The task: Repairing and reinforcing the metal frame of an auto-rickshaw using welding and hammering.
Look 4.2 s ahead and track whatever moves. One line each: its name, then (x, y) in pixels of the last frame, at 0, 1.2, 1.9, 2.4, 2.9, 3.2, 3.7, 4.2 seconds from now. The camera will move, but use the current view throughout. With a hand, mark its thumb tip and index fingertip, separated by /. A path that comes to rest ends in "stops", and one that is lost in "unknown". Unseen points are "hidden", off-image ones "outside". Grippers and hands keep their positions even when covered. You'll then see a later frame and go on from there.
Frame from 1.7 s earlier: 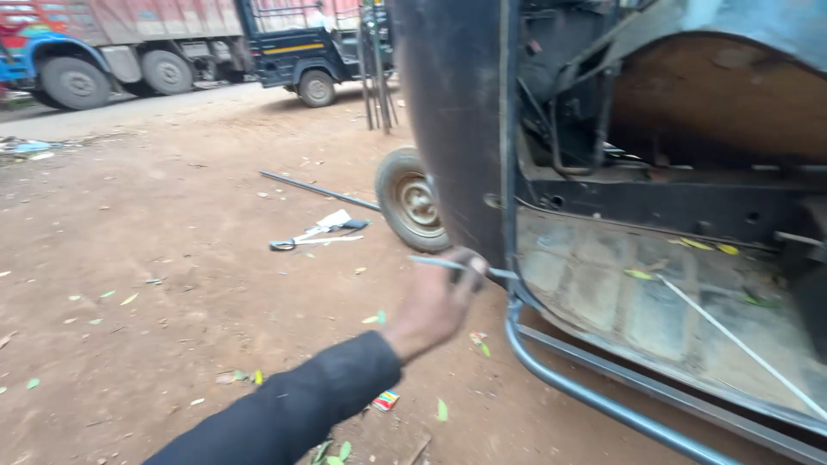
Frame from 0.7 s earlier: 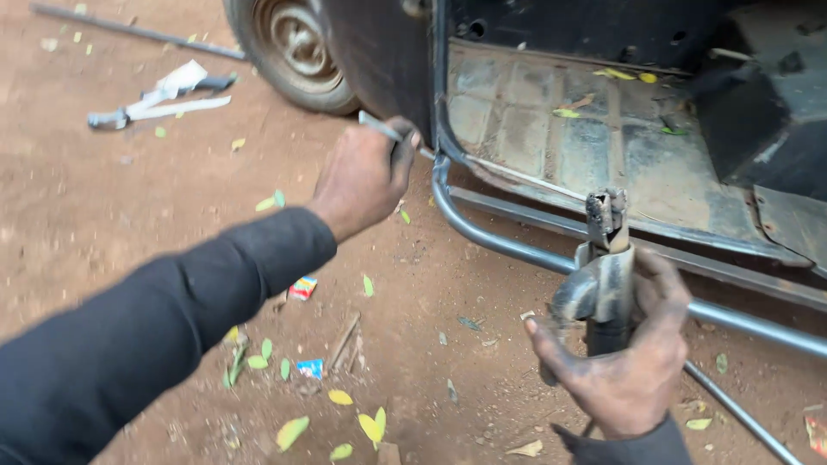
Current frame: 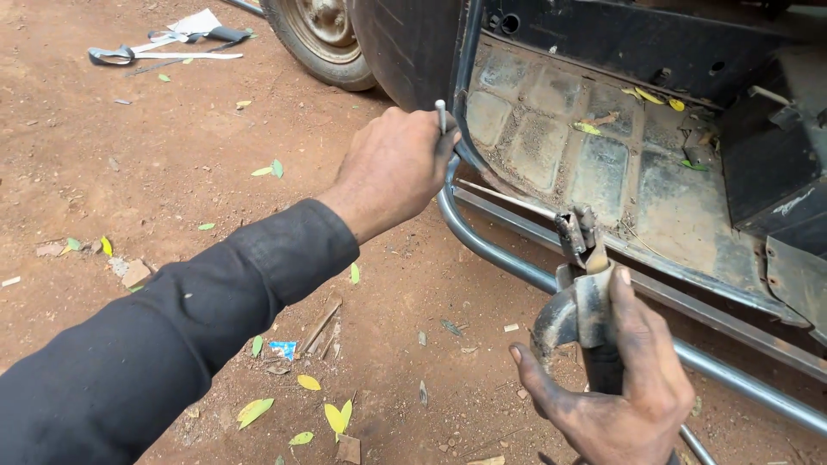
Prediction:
loose gray welding rod: (443, 124) (434, 124) (430, 116) stops
right hand: (522, 349)/(616, 270) (532, 343)/(631, 276) (517, 352)/(605, 279) (516, 353)/(605, 279) (515, 353)/(601, 279) (516, 349)/(601, 278) (520, 354)/(604, 284) (516, 351)/(599, 278)

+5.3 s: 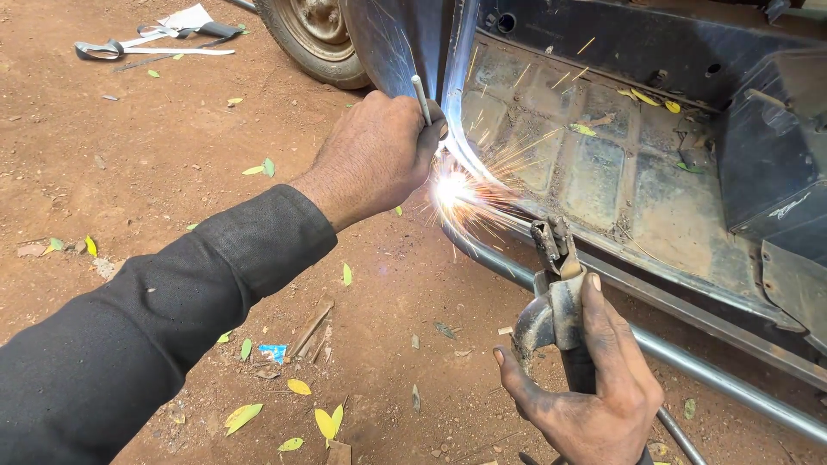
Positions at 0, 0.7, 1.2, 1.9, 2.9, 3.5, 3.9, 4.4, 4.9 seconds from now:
loose gray welding rod: (426, 112) (427, 114) (426, 118) (423, 126) (428, 153) stops
welding electrode holder with electrode: (565, 307) (569, 308) (586, 325) (596, 331) (593, 330) (579, 329) (585, 331) (582, 331) (597, 334)
left hand: (436, 129)/(432, 137) (435, 133)/(431, 141) (435, 134)/(435, 139) (448, 140)/(446, 139) (451, 160)/(456, 151) stops
right hand: (507, 349)/(590, 277) (511, 353)/(595, 279) (522, 355)/(614, 292) (534, 362)/(624, 307) (532, 358)/(618, 307) (526, 362)/(607, 307) (530, 361)/(613, 310) (527, 359)/(610, 308) (538, 363)/(624, 313)

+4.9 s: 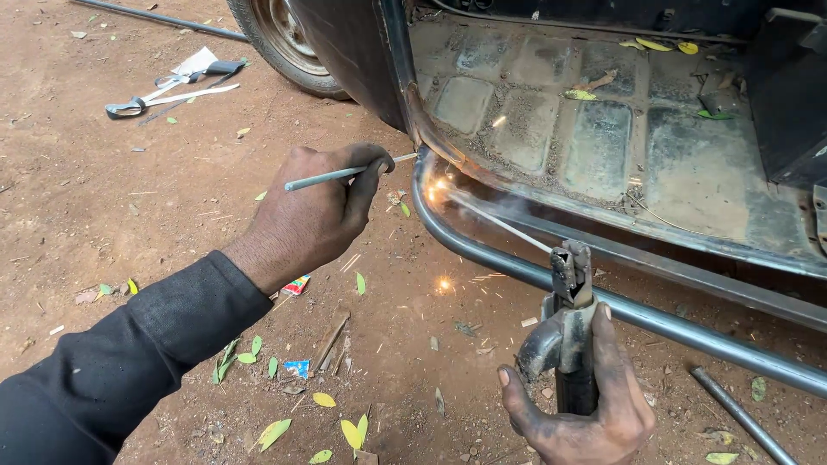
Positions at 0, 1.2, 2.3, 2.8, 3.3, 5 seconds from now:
loose gray welding rod: (350, 172) (347, 173) (354, 177) (355, 177) (354, 176) (330, 162)

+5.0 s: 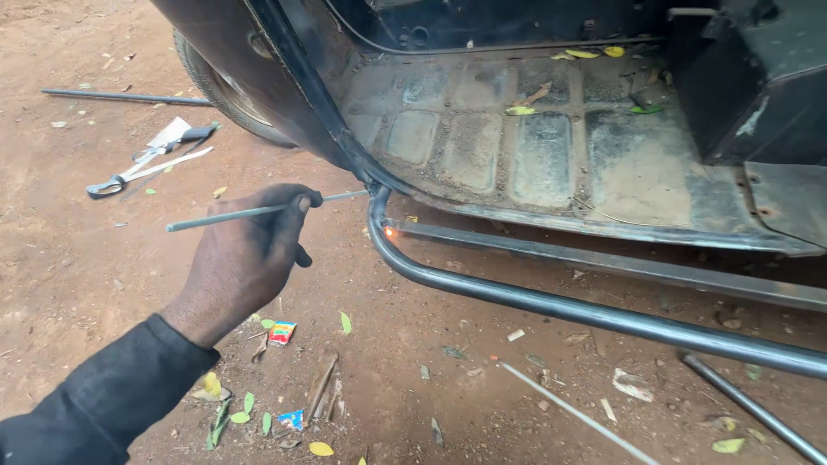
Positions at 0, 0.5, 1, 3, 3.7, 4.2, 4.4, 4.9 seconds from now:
loose gray welding rod: (266, 209) (419, 214) (607, 219) (605, 225) (606, 224) (609, 225) (614, 231) (608, 226)
metal-handled hammer: (756, 411) (756, 411) (756, 411) hidden outside outside outside outside

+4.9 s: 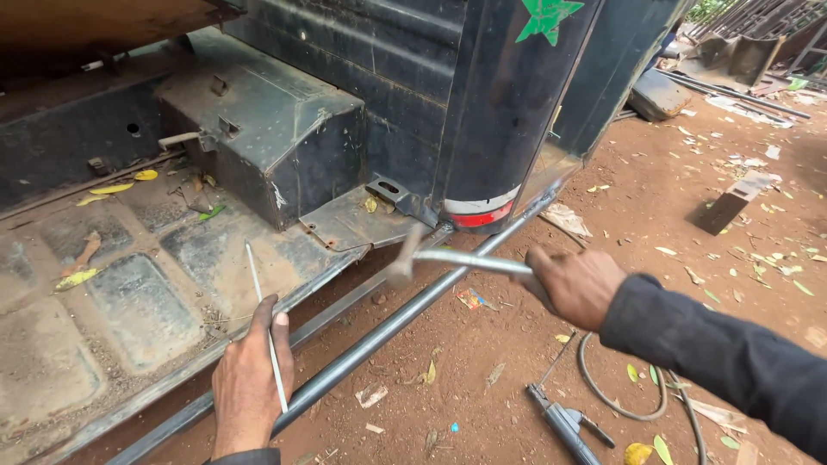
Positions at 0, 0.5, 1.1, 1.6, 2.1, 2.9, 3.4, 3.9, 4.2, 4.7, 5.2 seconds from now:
metal-handled hammer: (468, 261) (477, 257) (476, 253) (498, 249) (487, 235) (473, 249) (485, 248) (487, 250) (480, 239) (472, 256) (462, 271)
right hand: (519, 282)/(544, 274) (524, 279)/(551, 274) (523, 271)/(545, 264) (530, 274)/(556, 267) (520, 255)/(543, 284) (506, 280)/(520, 292) (511, 281)/(524, 285) (507, 284)/(517, 293) (503, 275)/(516, 287) (507, 282)/(523, 280) (520, 282)/(539, 275)

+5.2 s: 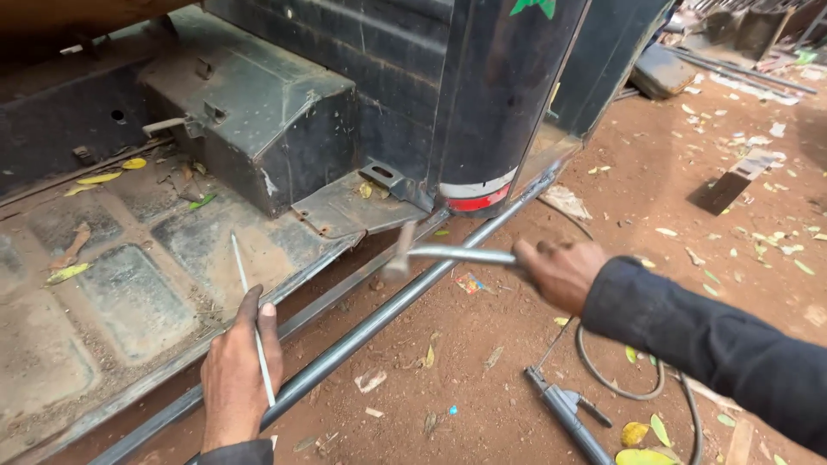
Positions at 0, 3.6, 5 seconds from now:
loose gray welding rod: (253, 320) (365, 245) (375, 278)
welding electrode holder with electrode: (562, 407) (703, 293) (596, 261)
metal-handled hammer: (461, 254) (446, 387) (446, 387)
left hand: (266, 305)/(256, 292) (405, 210)/(419, 221) (404, 254)/(400, 256)
right hand: (520, 265)/(538, 257) (725, 324)/(727, 310) (571, 302)/(600, 206)

